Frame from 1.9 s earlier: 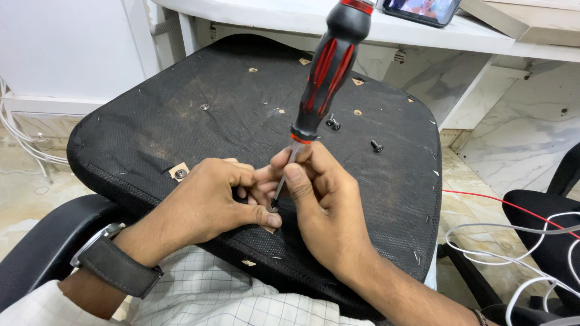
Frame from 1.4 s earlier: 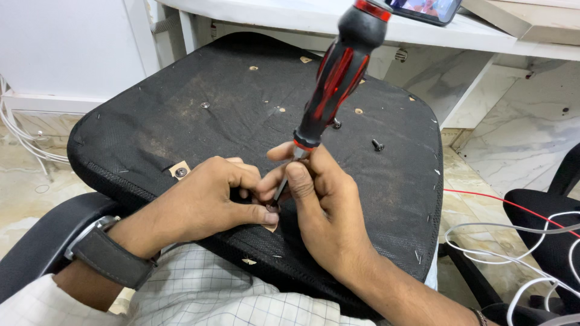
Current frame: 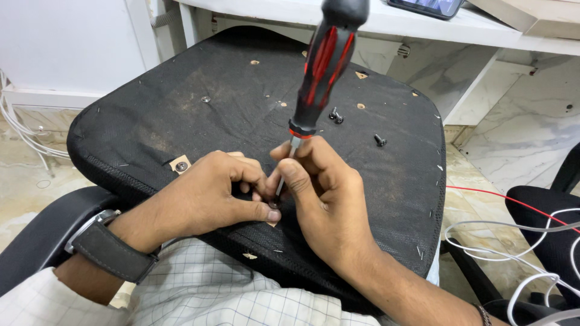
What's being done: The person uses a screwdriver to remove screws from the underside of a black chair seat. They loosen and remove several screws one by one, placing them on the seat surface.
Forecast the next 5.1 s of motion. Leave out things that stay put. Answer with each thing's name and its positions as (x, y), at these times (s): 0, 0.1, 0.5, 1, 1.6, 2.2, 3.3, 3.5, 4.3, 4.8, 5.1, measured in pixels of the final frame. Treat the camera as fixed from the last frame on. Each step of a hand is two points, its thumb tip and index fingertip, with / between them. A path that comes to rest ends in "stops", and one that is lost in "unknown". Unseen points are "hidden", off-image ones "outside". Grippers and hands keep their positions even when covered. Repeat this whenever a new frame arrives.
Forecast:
red and black screwdriver: (315, 91) (312, 88) (318, 90) (316, 90) (320, 92) (318, 89) (322, 92) (325, 91) (323, 89) (310, 94) (326, 99)
right hand: (283, 164)/(279, 161) (283, 164)/(276, 161) (287, 164)/(279, 158) (282, 164)/(293, 164) (288, 162)/(279, 154) (288, 157)/(277, 151) (288, 156)/(295, 165) (295, 157)/(280, 152) (292, 161)/(279, 156) (283, 169)/(274, 168) (279, 168)/(288, 168)

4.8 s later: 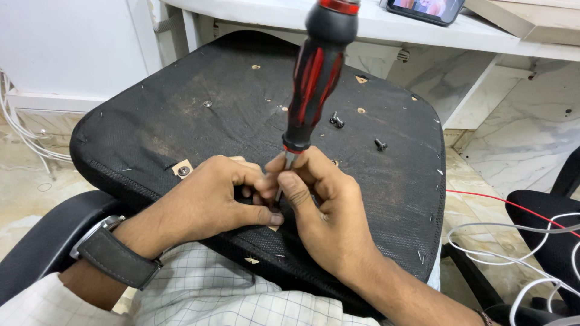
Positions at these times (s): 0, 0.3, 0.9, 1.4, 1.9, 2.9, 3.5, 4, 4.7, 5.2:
red and black screwdriver: (309, 101) (326, 106) (316, 101) (328, 112) (324, 103) (320, 106) (329, 111) (329, 111) (319, 105) (329, 109)
right hand: (283, 175)/(274, 174) (279, 173)/(288, 174) (281, 173)/(288, 171) (278, 180)/(287, 181) (290, 166)/(285, 168) (286, 172)/(281, 172) (286, 175)/(290, 174) (283, 176)/(288, 175) (287, 171)/(281, 163) (287, 172)/(291, 173)

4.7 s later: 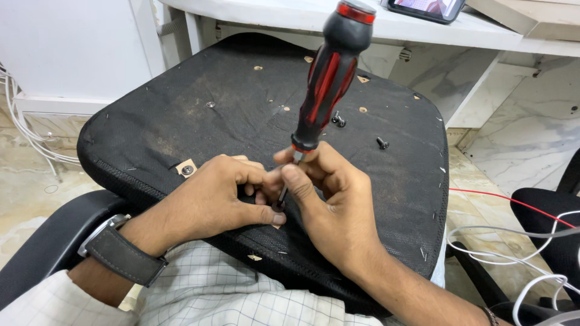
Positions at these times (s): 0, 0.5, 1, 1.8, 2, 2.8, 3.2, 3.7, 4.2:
red and black screwdriver: (321, 103) (331, 107) (318, 109) (335, 103) (330, 101) (318, 107) (312, 109) (320, 105) (308, 98)
left hand: (281, 223)/(272, 210) (280, 222)/(275, 206) (280, 221)/(268, 208) (282, 222)/(280, 200) (282, 222)/(275, 208) (278, 221)/(267, 206) stops
right hand: (289, 170)/(283, 162) (289, 171)/(293, 171) (281, 177)/(288, 182) (299, 158)/(297, 160) (290, 166)/(293, 163) (278, 178)/(286, 183) (277, 177)/(289, 183) (285, 171)/(282, 174) (283, 175)/(279, 173)

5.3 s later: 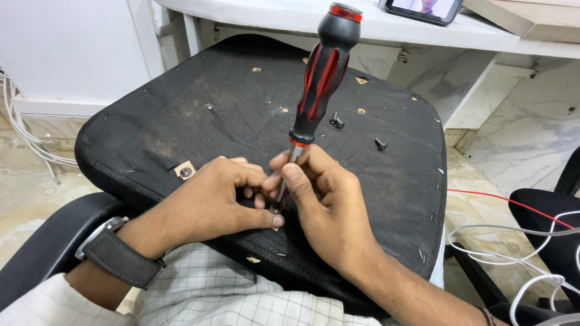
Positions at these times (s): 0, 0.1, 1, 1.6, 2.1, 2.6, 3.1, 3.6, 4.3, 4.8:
red and black screwdriver: (314, 101) (323, 106) (306, 108) (312, 106) (309, 103) (312, 116) (306, 104) (312, 105) (320, 111) (320, 112)
right hand: (285, 168)/(276, 170) (285, 171)/(282, 177) (277, 178)/(289, 183) (281, 177)/(281, 175) (282, 172)/(275, 175) (276, 185)/(286, 185) (283, 177)/(271, 176) (286, 172)/(274, 170) (282, 174)/(282, 177) (283, 176)/(283, 174)

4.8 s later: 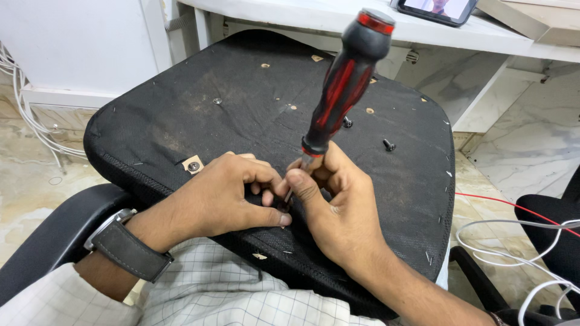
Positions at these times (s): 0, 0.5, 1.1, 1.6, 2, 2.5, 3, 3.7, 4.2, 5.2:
red and black screwdriver: (333, 109) (332, 104) (327, 100) (317, 101) (319, 103) (327, 102) (321, 106) (332, 114) (330, 113) (326, 104)
left hand: (284, 222)/(270, 207) (287, 222)/(274, 204) (290, 220)/(283, 202) (292, 220)/(283, 204) (288, 219)/(272, 206) (289, 220)/(278, 206) stops
right hand: (293, 172)/(293, 170) (306, 163)/(285, 159) (298, 165)/(288, 161) (297, 169)/(286, 163) (291, 173)/(287, 170) (295, 168)/(293, 171) (300, 170)/(294, 174) (294, 172)/(301, 170) (288, 174)/(299, 172) (302, 162)/(291, 163)

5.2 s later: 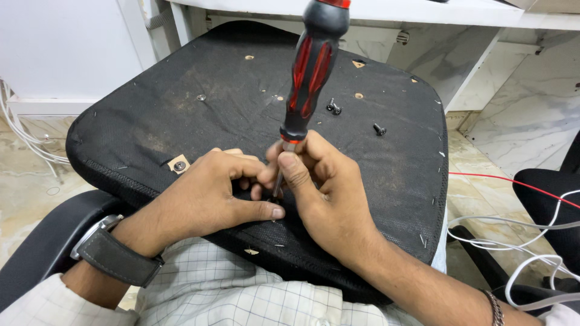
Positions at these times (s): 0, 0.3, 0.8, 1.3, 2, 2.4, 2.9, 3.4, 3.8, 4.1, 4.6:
red and black screwdriver: (304, 94) (314, 101) (307, 99) (296, 99) (307, 97) (299, 95) (298, 95) (307, 99) (314, 99) (304, 98) (289, 98)
left hand: (280, 218)/(265, 205) (276, 216)/(260, 204) (276, 215)/(261, 201) (276, 215)/(250, 203) (279, 215)/(256, 204) (279, 214)/(258, 201) (277, 216)/(261, 199) (274, 215)/(266, 198) (277, 213)/(260, 202) (279, 214)/(259, 199) (278, 212)/(263, 198)
right hand: (283, 156)/(272, 158) (276, 161)/(281, 162) (277, 162)/(281, 165) (275, 166)/(271, 169) (279, 161)/(281, 166) (278, 162)/(272, 165) (276, 163)/(266, 157) (267, 170)/(273, 172) (273, 161)/(275, 170) (276, 161)/(270, 166) (274, 167)/(267, 170)

